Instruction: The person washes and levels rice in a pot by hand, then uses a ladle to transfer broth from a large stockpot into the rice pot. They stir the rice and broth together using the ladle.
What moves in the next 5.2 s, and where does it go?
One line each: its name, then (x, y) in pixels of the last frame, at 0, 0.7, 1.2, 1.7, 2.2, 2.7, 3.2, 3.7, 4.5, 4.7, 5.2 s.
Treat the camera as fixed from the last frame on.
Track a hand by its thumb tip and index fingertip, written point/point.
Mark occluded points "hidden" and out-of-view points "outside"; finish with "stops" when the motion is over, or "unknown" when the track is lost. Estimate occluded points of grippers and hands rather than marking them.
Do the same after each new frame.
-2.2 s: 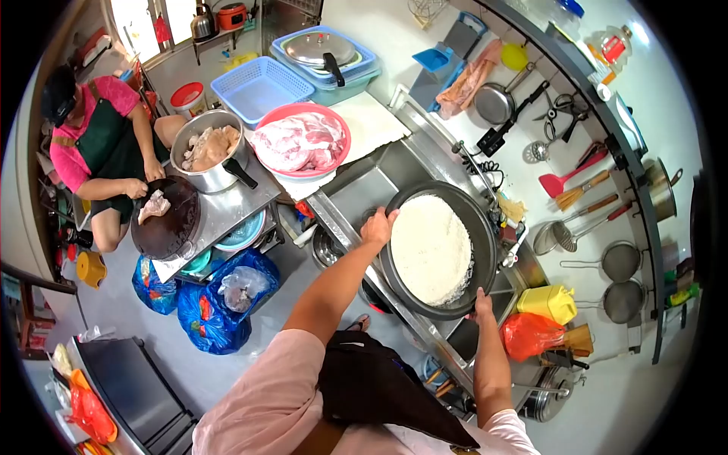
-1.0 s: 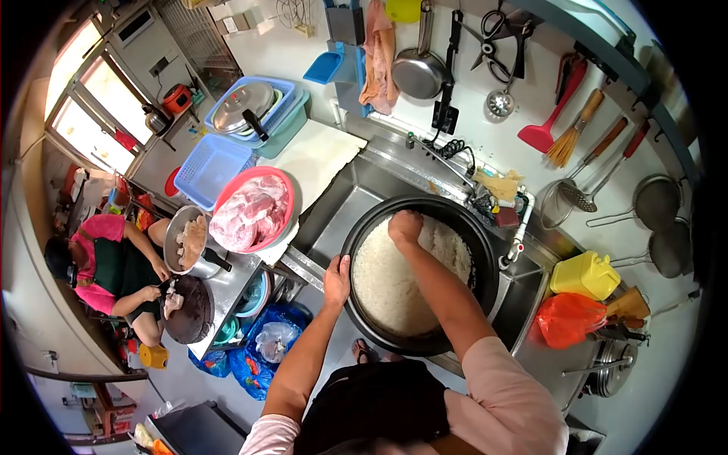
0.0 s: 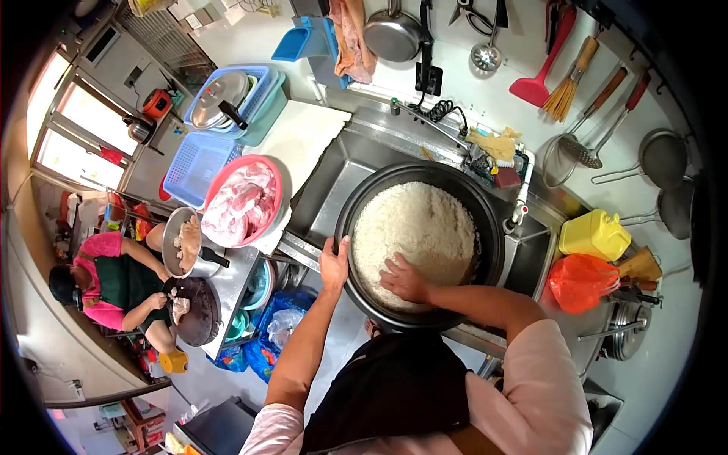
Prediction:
right hand: (390, 287)/(384, 280) (400, 273)/(392, 255) (384, 236)/(377, 218) (411, 205)/(415, 205) (365, 210)/(369, 209) (372, 293)/(372, 288) (435, 278)/(426, 274) (419, 244)/(423, 221) (433, 244)/(455, 228) (423, 214)/(439, 196) (403, 289)/(386, 273)

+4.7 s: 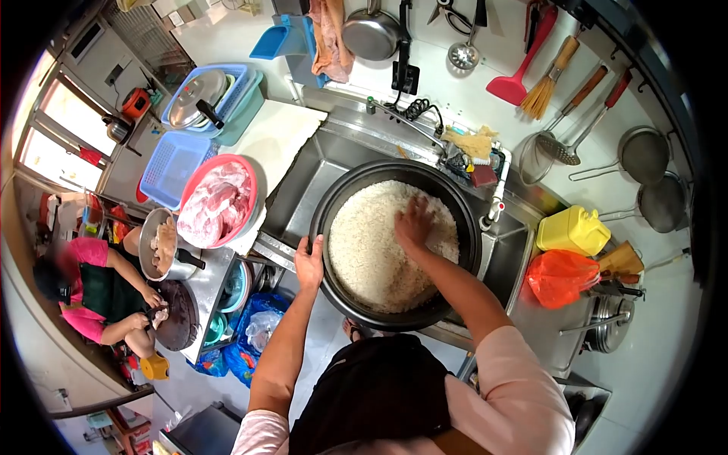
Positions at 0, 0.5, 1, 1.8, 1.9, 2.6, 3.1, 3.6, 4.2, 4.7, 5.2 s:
right hand: (398, 212)/(415, 194) (379, 287)/(362, 272) (428, 269)/(418, 253) (427, 265)/(419, 255) (420, 245)/(418, 229) (360, 211)/(361, 202) (407, 268)/(401, 266) (409, 249)/(401, 245) (450, 171)/(449, 195) (405, 209)/(393, 212) (377, 255)/(382, 238)

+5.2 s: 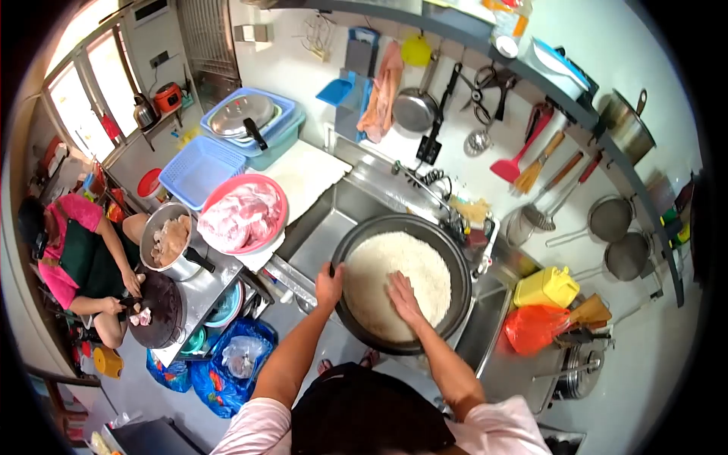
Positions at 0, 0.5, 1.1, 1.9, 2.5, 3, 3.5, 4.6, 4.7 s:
left hand: (344, 264)/(332, 262) (342, 265)/(333, 264) (347, 264)/(334, 263) (351, 277)/(336, 271) stops
right hand: (390, 286)/(393, 274) (464, 247)/(451, 238) (495, 275)/(492, 276) (461, 289)/(458, 290) (432, 278)/(429, 277) (449, 278)/(433, 279) (453, 286)/(443, 285) (478, 276)/(479, 275) (484, 278)/(482, 276)

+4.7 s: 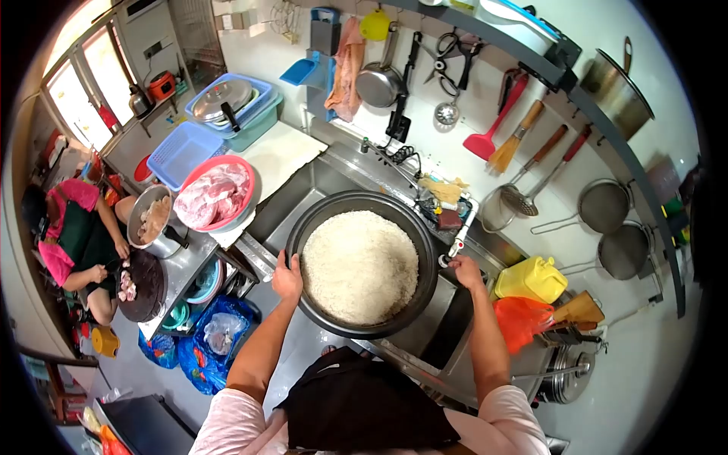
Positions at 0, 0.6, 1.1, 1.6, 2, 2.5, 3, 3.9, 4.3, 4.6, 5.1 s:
long-handled steel ladle: (554, 373) (554, 373) (554, 373) (554, 373) (554, 373) (563, 370) (569, 366) (538, 367) (535, 367) (544, 368) (566, 373)
round steel stockpot lid: (572, 373) (572, 373) (572, 373) (572, 373) (572, 373) (572, 373) (580, 368) (575, 384) (570, 393) (568, 398) (570, 403)
left hand: (297, 255)/(283, 250) (298, 256)/(284, 248) (297, 257)/(283, 248) (299, 257)/(282, 241) (474, 323)/(477, 308) (534, 384)/(540, 369) (533, 385)/(527, 381) (504, 385)/(495, 379) (498, 386)/(491, 379) (508, 388)/(502, 382) (540, 393)/(538, 384)
right hand: (454, 264)/(452, 261) (438, 317)/(434, 316) (541, 336)/(530, 332) (453, 364)/(454, 360) (529, 392)/(529, 388) (545, 369)/(546, 370) (581, 373)/(583, 371) (580, 385)/(584, 384) (574, 399)/(578, 400) (568, 405)/(570, 406) (561, 422)/(564, 421)

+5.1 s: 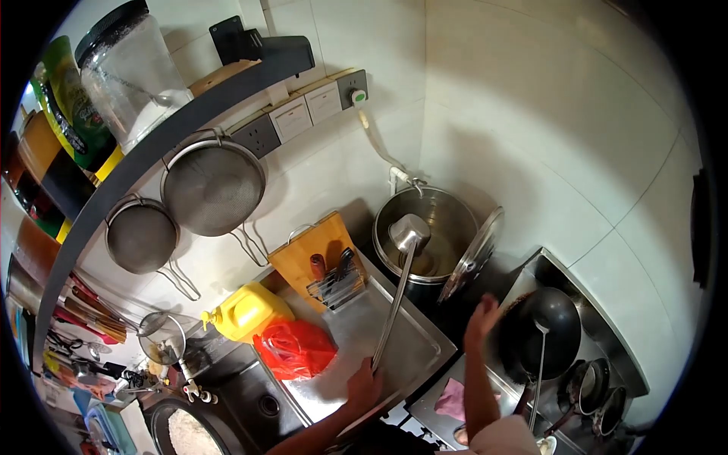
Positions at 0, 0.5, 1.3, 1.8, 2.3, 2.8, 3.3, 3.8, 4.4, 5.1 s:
large black rice pot: (192, 430) (192, 430) (192, 430) (192, 430) (192, 430) (192, 430) (209, 433) stops
long-handled steel ladle: (397, 293) (417, 289) (414, 279) (414, 323) (377, 454) outside outside outside outside (171, 443)
left hand: (383, 368)/(373, 361) (395, 376)/(384, 354) (299, 442)/(286, 426) outside/(240, 450) outside outside outside stops
right hand: (482, 304)/(485, 295) (408, 316)/(404, 320) (413, 293)/(426, 301) (422, 365)/(435, 372) outside outside outside outside outside outside

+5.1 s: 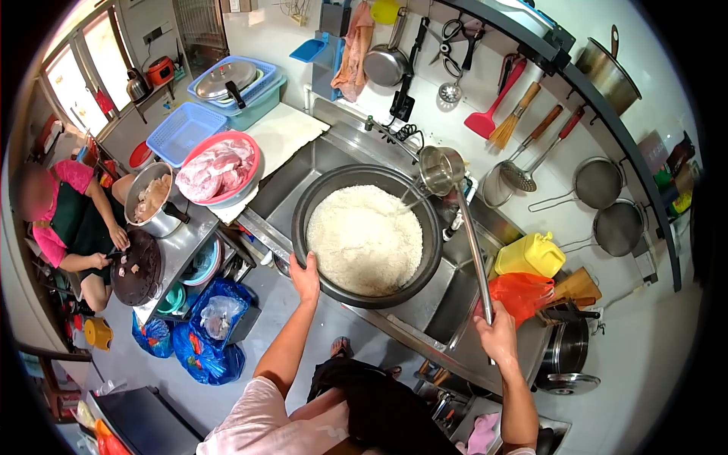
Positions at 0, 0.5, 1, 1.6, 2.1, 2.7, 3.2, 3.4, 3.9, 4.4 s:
large black rice pot: (367, 237) (365, 236) (352, 234) (350, 229) (354, 230) (347, 228) (347, 225) (351, 228) (365, 234) (367, 235)
long-handled steel ladle: (471, 239) (487, 268) (567, 354) (574, 361) (574, 350) (582, 374) (572, 398) (556, 392) (488, 326) (472, 285)
left hand: (311, 253)/(298, 250) (311, 253)/(298, 250) (307, 252)/(288, 249) (317, 250)/(289, 251) (328, 277)/(300, 273) (309, 235)/(291, 223) (303, 225)/(286, 213) (302, 230)/(286, 215) stops
right hand: (478, 318)/(486, 312) (490, 369)/(495, 362) (520, 423)/(521, 420) (557, 362)/(554, 366) (567, 354)/(567, 360) (565, 391)/(563, 394) (549, 445)/(548, 441) outside/(531, 449) (501, 410)/(494, 395) (484, 360)/(484, 349)

